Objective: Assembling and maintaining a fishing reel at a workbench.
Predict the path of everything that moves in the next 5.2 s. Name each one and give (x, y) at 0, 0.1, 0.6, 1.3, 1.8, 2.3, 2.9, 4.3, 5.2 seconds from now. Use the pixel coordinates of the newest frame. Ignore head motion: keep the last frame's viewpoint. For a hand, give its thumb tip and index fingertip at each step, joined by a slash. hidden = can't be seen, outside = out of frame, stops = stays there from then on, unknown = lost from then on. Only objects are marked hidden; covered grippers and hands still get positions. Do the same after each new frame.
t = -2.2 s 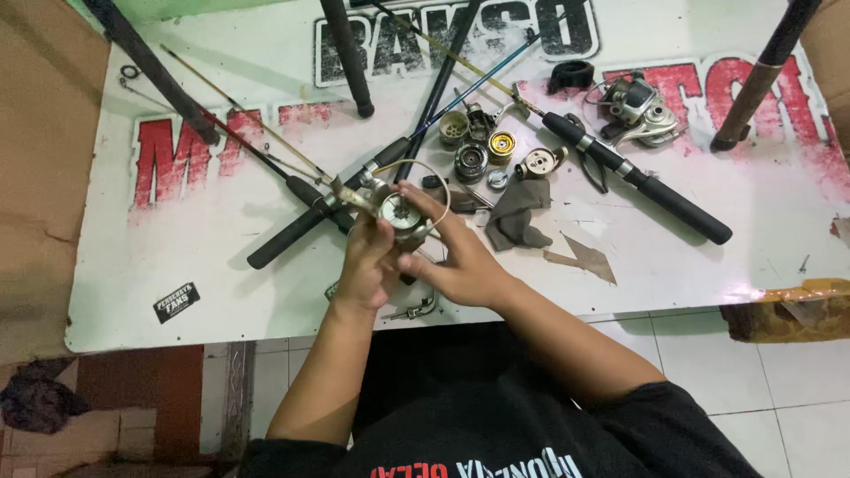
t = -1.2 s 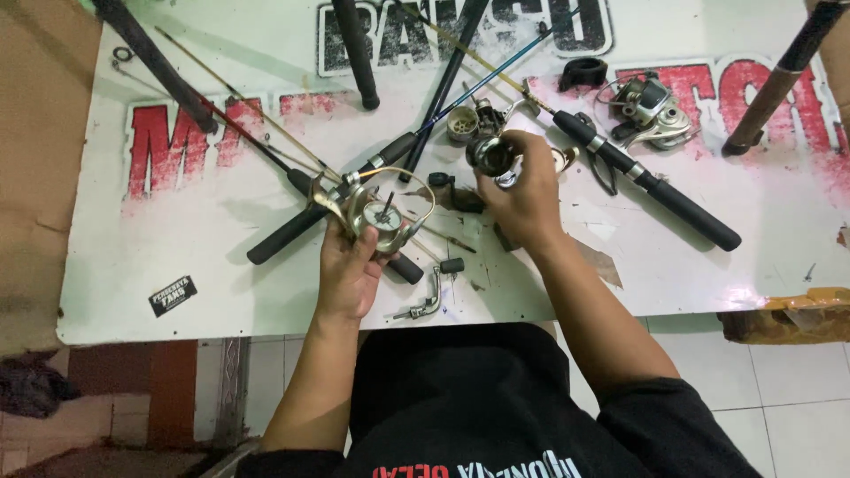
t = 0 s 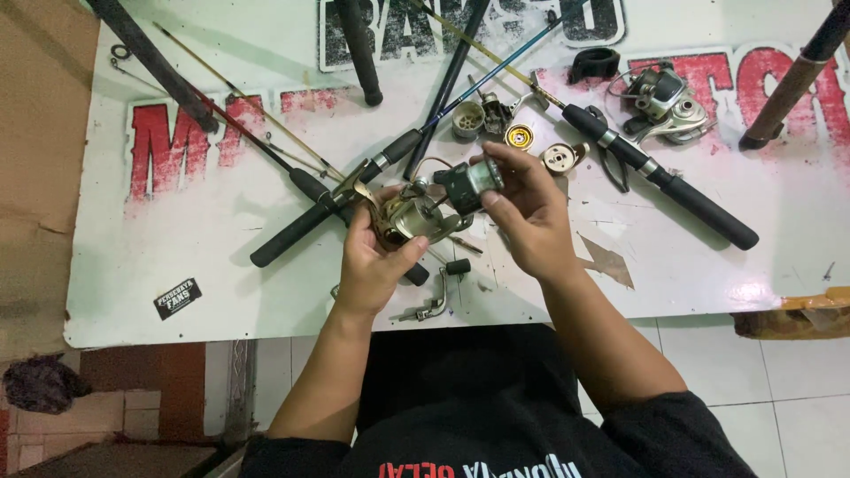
silver spinning reel body: (406, 216) (407, 217) (410, 216) (400, 212) (360, 197) (361, 191) (376, 185) (372, 180) (364, 180)
black and silver spool: (469, 183) (463, 190) (457, 197) (436, 210) (365, 175) (358, 161) (379, 157) (370, 149) (368, 156)
screwdriver with dark handle: (507, 206) (507, 206) (507, 206) (507, 206) (507, 206) (496, 200) (516, 202) (467, 235) (469, 230)
left hand: (429, 241)/(399, 188) (434, 243)/(403, 188) (435, 243)/(408, 188) (434, 249)/(408, 181) (349, 196)/(350, 171) (323, 175)/(355, 163) (369, 175)/(359, 156) (332, 160)/(355, 149) (348, 162)/(330, 135)
right hand: (478, 200)/(486, 145) (471, 206)/(477, 152) (462, 212)/(466, 162) (440, 231)/(435, 173) (507, 159)/(520, 133) (509, 210)/(506, 201) (521, 165)/(503, 147) (463, 240)/(449, 195) (474, 231)/(455, 210)

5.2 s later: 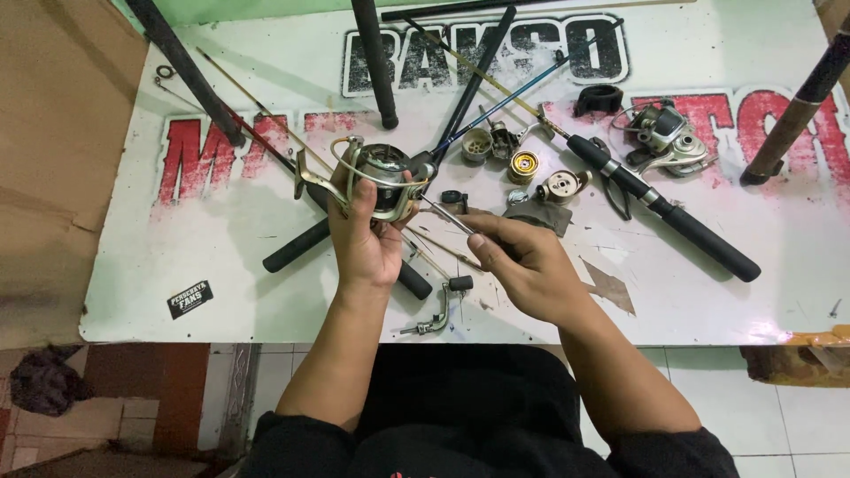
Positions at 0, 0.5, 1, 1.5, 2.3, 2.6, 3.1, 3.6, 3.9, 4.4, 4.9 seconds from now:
silver spinning reel body: (377, 194) (373, 195) (373, 192) (382, 200) (382, 201) (383, 196) (389, 194) (392, 180) (390, 171) stops
black and silver spool: (382, 169) (387, 172) (387, 171) (397, 178) (394, 180) (395, 175) (403, 175) (407, 161) (393, 146) stops
screwdriver with dark handle: (467, 230) (469, 228) (472, 225) (481, 223) (488, 224) (489, 217) (493, 216) (492, 210) (486, 204) stops
left hand: (364, 176)/(349, 153) (384, 188)/(351, 159) (381, 186)/(349, 158) (391, 189)/(356, 163) (386, 195)/(368, 166) (389, 195)/(367, 163) (396, 184)/(369, 164) (397, 168)/(375, 153) (367, 151)/(371, 140) (371, 148)/(370, 135) (382, 154)/(363, 137)
right hand: (475, 240)/(459, 221) (482, 227)/(464, 237) (467, 230)/(465, 214) (474, 233)/(478, 222) (492, 240)/(498, 227) (497, 224)/(495, 213) (499, 221)/(497, 215) (501, 216)/(494, 220) (491, 212)/(484, 197) (489, 214)/(480, 196) (498, 201)/(483, 207)

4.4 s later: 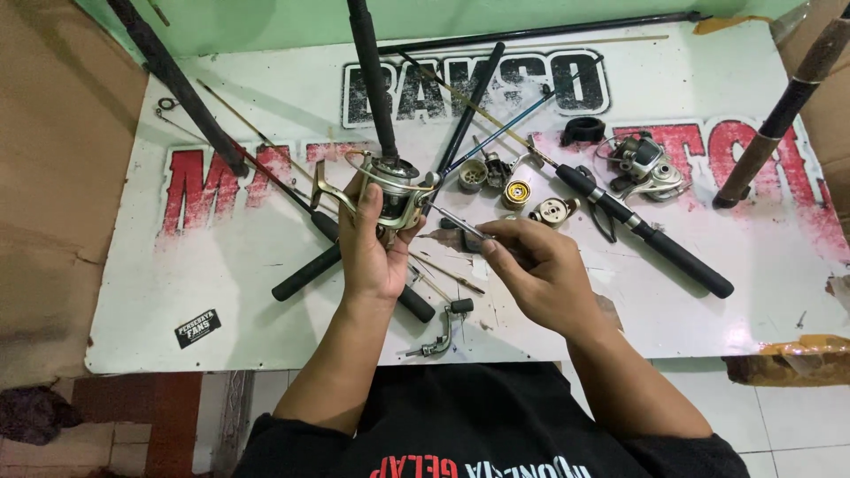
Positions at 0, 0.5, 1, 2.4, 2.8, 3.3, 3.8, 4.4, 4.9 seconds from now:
silver spinning reel body: (389, 206) (384, 203) (383, 206) (391, 212) (397, 207) (404, 201) (404, 197) (406, 204) (404, 197)
black and silver spool: (392, 181) (395, 182) (397, 183) (403, 192) (410, 190) (417, 185) (417, 180) (418, 186) (417, 179)
screwdriver with dark handle: (478, 235) (480, 232) (481, 235) (494, 237) (503, 232) (509, 220) (506, 221) (504, 223) (496, 217)
left hand: (370, 181)/(367, 168) (381, 187)/(361, 169) (385, 192)/(360, 172) (392, 202)/(369, 184) (400, 205)/(383, 181) (408, 199)/(387, 176) (410, 194)/(390, 170) (408, 193)/(386, 184) (414, 185)/(388, 172)
right hand: (487, 246)/(478, 228) (495, 233)/(480, 238) (478, 245)/(482, 229) (497, 243)/(495, 226) (500, 244)/(504, 227) (505, 236)/(512, 218) (500, 236)/(507, 212) (499, 235)/(506, 214) (503, 224)/(500, 216)

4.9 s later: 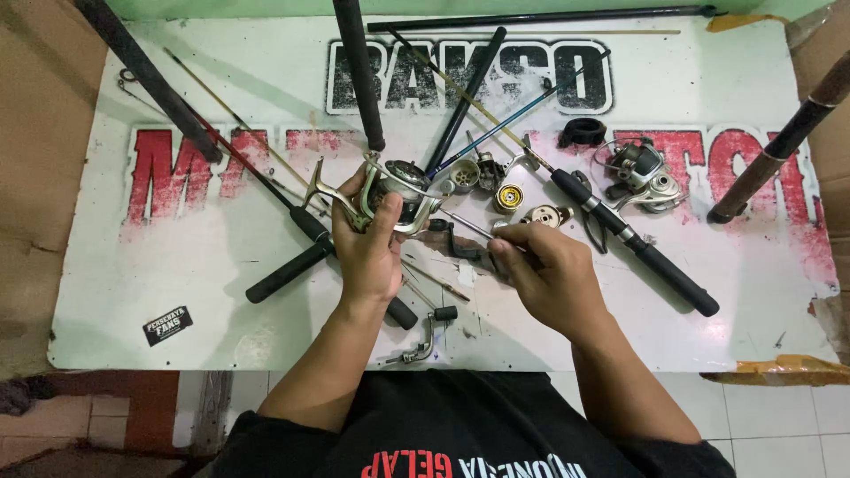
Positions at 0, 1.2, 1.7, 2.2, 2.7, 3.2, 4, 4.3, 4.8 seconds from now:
silver spinning reel body: (386, 203) (385, 202) (381, 200) (386, 201) (377, 200) (397, 214) (385, 211) (382, 221) (383, 245)
black and silver spool: (401, 183) (398, 181) (396, 178) (399, 180) (382, 173) (408, 189) (393, 185) (387, 196) (386, 219)
screwdriver with dark handle: (487, 235) (484, 235) (484, 233) (486, 235) (497, 222) (475, 235) (471, 248) (471, 261) (475, 297)
left hand: (397, 194)/(369, 172) (389, 193)/(364, 174) (382, 189)/(359, 170) (390, 194)/(362, 176) (351, 182)/(361, 164) (354, 190)/(388, 179) (376, 208)/(381, 175) (363, 207)/(367, 178) (362, 234)/(368, 209)
right hand: (494, 244)/(492, 234) (488, 249)/(494, 237) (490, 241)/(492, 227) (491, 242)/(493, 233) (504, 234)/(500, 216) (477, 247)/(470, 224) (476, 260)/(466, 236) (482, 270)/(467, 253) (490, 301)/(470, 289)

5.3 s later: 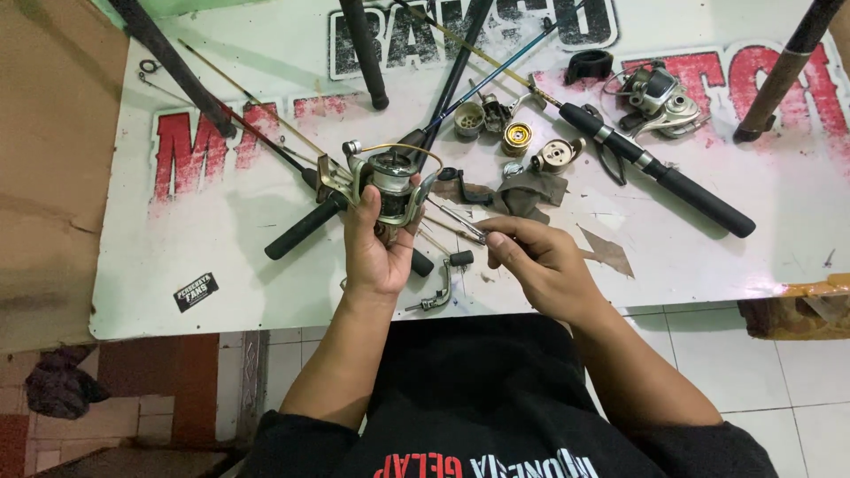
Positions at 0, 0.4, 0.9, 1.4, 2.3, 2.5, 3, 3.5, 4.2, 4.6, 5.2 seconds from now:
silver spinning reel body: (389, 202) (390, 203) (385, 195) (379, 190) (381, 185) (379, 184) (379, 184) (381, 182) (384, 178) (381, 184) (393, 191)
black and silver spool: (390, 175) (393, 177) (390, 173) (385, 168) (387, 163) (385, 162) (386, 160) (389, 159) (391, 155) (388, 160) (404, 173)
screwdriver with dark handle: (478, 234) (481, 235) (478, 226) (473, 213) (473, 203) (472, 200) (473, 198) (479, 200) (482, 196) (473, 198) (499, 169)
left hand: (370, 190)/(371, 170) (373, 192)/(370, 170) (376, 185)/(365, 165) (370, 177)/(360, 161) (372, 172)/(362, 163) (370, 169)/(359, 159) (370, 169)/(360, 156) (370, 170)/(359, 156) (374, 169)/(367, 155) (370, 171)/(362, 157) (389, 187)/(377, 159)
right hand: (494, 237)/(471, 228) (497, 238)/(475, 230) (494, 232)/(476, 222) (473, 220)/(473, 206) (471, 210)/(468, 194) (480, 202)/(474, 195) (484, 202)/(480, 196) (483, 207)/(482, 192) (487, 205)/(496, 199) (477, 201)/(478, 196) (508, 183)/(497, 168)

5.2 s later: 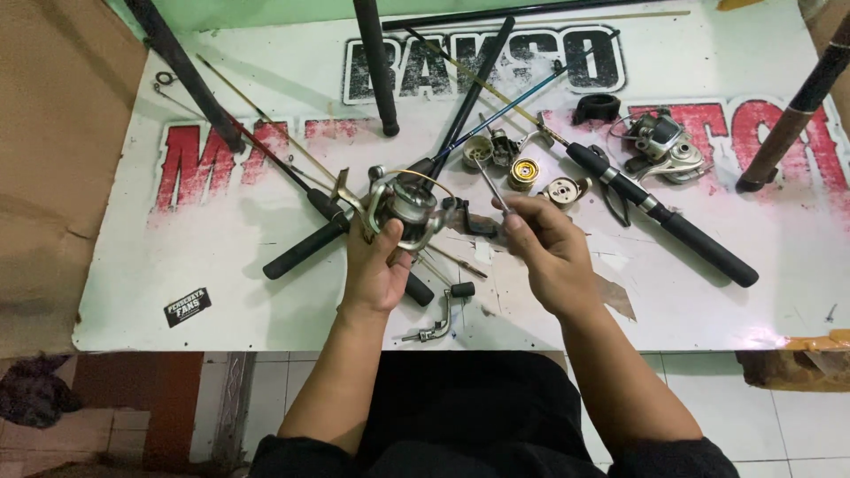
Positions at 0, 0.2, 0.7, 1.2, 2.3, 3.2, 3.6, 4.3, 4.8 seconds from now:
silver spinning reel body: (398, 222) (412, 218) (432, 219) (425, 209) (450, 211) (429, 200) (418, 187) stops
black and silver spool: (410, 204) (420, 199) (436, 200) (429, 184) (461, 191) (436, 176) (423, 163) stops
screwdriver with dark handle: (503, 207) (489, 212) (504, 211) (511, 226) (539, 210) (507, 207) (469, 277) (518, 236) (521, 226)
left hand: (395, 218)/(384, 190) (393, 213)/(397, 191) (371, 216)/(439, 207) (364, 193)/(408, 164) (448, 242)/(435, 209) (439, 227)/(423, 192) (423, 213)/(416, 191) (422, 216)/(413, 191) (428, 218)/(420, 189)
right hand: (511, 222)/(500, 206) (491, 219)/(479, 207) (453, 225)/(462, 193) (462, 235)/(471, 220) (481, 209)/(485, 180) (461, 210)/(475, 170) (431, 280)/(432, 279) (473, 223)/(470, 219) (477, 218)/(477, 202)

